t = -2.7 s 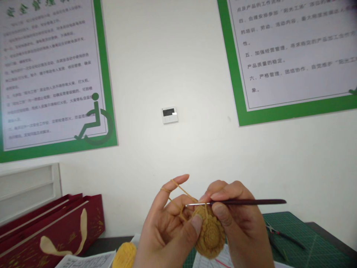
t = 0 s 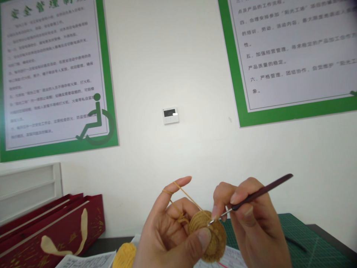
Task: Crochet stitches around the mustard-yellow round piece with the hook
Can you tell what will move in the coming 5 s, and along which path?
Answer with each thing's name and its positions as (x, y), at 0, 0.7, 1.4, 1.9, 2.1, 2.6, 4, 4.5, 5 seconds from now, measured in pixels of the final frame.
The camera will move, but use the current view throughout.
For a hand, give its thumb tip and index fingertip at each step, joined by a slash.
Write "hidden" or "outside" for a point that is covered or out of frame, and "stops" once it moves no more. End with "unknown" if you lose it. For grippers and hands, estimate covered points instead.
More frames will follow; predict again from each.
crochet hook with dark red handle: (251, 198) (252, 197) (245, 198) (276, 209) (265, 201) (256, 200) (246, 229) (263, 238) (238, 198)
mustard-yellow round crochet piece: (209, 236) (208, 236) (209, 235) (207, 230) (207, 233) (207, 236) (204, 228) (204, 233) (201, 241)
left hand: (210, 226)/(189, 178) (211, 227)/(190, 179) (211, 225)/(188, 177) (208, 221)/(187, 177) (208, 226)/(188, 178) (206, 226)/(189, 179) (207, 218)/(177, 172) (202, 213)/(170, 165) (201, 221)/(187, 169)
right hand: (247, 204)/(237, 207) (248, 203)/(239, 206) (243, 201)/(234, 206) (249, 210)/(243, 209) (252, 207)/(243, 207) (249, 203)/(239, 206) (215, 226)/(218, 224) (222, 230)/(221, 225) (237, 194)/(229, 210)

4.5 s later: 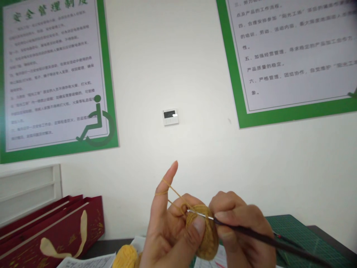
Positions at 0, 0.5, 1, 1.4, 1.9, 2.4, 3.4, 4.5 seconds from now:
crochet hook with dark red handle: (259, 237) (236, 198) (223, 197) (229, 197) (229, 196) (226, 198) (231, 196) (231, 195)
mustard-yellow round crochet piece: (204, 232) (200, 240) (201, 235) (206, 243) (203, 243) (201, 236) (207, 238) (206, 243)
left hand: (201, 213)/(170, 167) (200, 221)/(186, 170) (203, 216)/(182, 171) (205, 220)/(184, 170) (206, 219)/(188, 174) (209, 215)/(192, 175) (209, 215)/(196, 181) (207, 217)/(196, 185)
right hand: (221, 229)/(219, 224) (235, 195)/(227, 210) (215, 187)/(219, 211) (219, 187)/(224, 212) (217, 187)/(225, 210) (212, 190)/(222, 207) (219, 184)/(230, 202) (220, 184)/(228, 209)

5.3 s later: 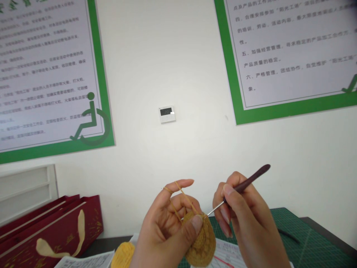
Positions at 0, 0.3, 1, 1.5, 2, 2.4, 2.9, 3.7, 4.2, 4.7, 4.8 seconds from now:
crochet hook with dark red handle: (238, 189) (233, 190) (219, 194) (227, 203) (229, 197) (231, 195) (236, 194) (253, 222) (255, 239) (227, 220) (231, 224)
mustard-yellow round crochet piece: (200, 240) (200, 240) (202, 234) (199, 234) (197, 218) (195, 219) (191, 216) (192, 213) (196, 215) stops
left hand: (204, 212)/(192, 182) (204, 212)/(192, 183) (202, 212)/(190, 175) (200, 210)/(168, 165) (202, 213)/(176, 172) (194, 206)/(181, 177) (192, 209)/(178, 181) (189, 207)/(178, 180) (190, 210)/(183, 181) (192, 211)/(176, 175) (193, 209)/(169, 171)
right hand: (225, 182)/(228, 205) (220, 183)/(225, 205) (209, 185)/(214, 208) (203, 206)/(203, 208) (204, 198)/(204, 201) (207, 196)/(208, 200) (214, 194)/(215, 198) (214, 209)/(214, 210) (216, 216)/(217, 215) (204, 211)/(208, 213) (203, 212)/(207, 214)

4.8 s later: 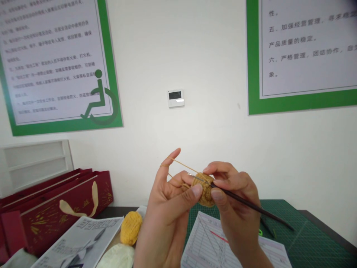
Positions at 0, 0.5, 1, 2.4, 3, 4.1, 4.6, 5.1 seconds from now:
crochet hook with dark red handle: (243, 201) (237, 201) (247, 189) (247, 183) (242, 187) (247, 176) (227, 177) (227, 177)
mustard-yellow round crochet piece: (205, 190) (208, 187) (210, 187) (207, 198) (204, 205) (206, 219) (201, 215) (200, 197)
left hand: (204, 184)/(178, 150) (206, 181)/(183, 153) (205, 173)/(159, 142) (203, 178)/(178, 147) (209, 189)/(178, 143) (221, 214)/(182, 144) (222, 209)/(197, 152) (213, 188)/(170, 141)
right hand: (213, 188)/(218, 190) (214, 190)/(219, 190) (222, 181)/(222, 181) (224, 182)/(224, 180) (225, 188)/(221, 188) (246, 177)/(231, 187) (227, 166)/(225, 188) (215, 174)/(214, 184)

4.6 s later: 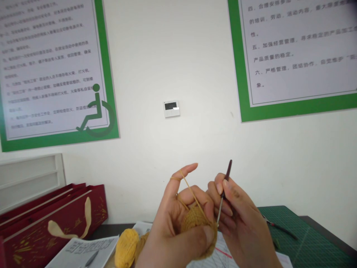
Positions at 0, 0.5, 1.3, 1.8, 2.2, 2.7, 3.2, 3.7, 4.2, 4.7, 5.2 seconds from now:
crochet hook with dark red handle: (224, 191) (224, 190) (240, 192) (242, 204) (252, 215) (238, 189) (229, 214) (242, 188) (228, 215) (229, 188) (237, 191)
mustard-yellow round crochet piece: (200, 232) (198, 214) (209, 219) (211, 222) (208, 227) (205, 231) (211, 229) (205, 233) (209, 230) (205, 231) (209, 227)
left hand: (220, 225)/(194, 165) (211, 203)/(167, 156) (197, 193)/(182, 163) (205, 204)/(165, 156) (210, 214)/(193, 166) (205, 220)/(195, 166) (212, 216)/(198, 165) (201, 221)/(204, 169) (209, 217)/(204, 169) (202, 218)/(205, 173) (208, 212)/(199, 171)
right hand: (223, 179)/(223, 202) (213, 188)/(212, 198) (219, 191)/(218, 192) (216, 206)/(218, 208) (225, 214)/(224, 210) (240, 184)/(232, 194) (224, 213)/(222, 215) (244, 184)/(236, 199) (224, 214)/(227, 214) (232, 179)/(228, 200) (225, 193)/(222, 195)

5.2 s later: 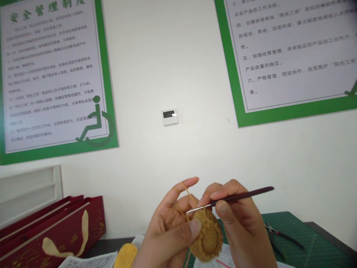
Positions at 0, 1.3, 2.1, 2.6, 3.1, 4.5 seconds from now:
crochet hook with dark red handle: (230, 199) (226, 198) (240, 198) (252, 201) (255, 200) (235, 199)
mustard-yellow round crochet piece: (205, 236) (198, 247) (198, 248) (198, 243) (198, 242) (206, 248)
left hand: (203, 221)/(195, 179) (199, 220)/(200, 185) (201, 219)/(204, 192) (198, 212)/(200, 188) (199, 211)/(201, 188) (199, 213)/(191, 176)
right hand: (219, 201)/(216, 203) (227, 196)/(218, 203) (240, 200)/(229, 204) (238, 208)/(229, 210) (238, 207)/(228, 209) (231, 207)/(219, 213)

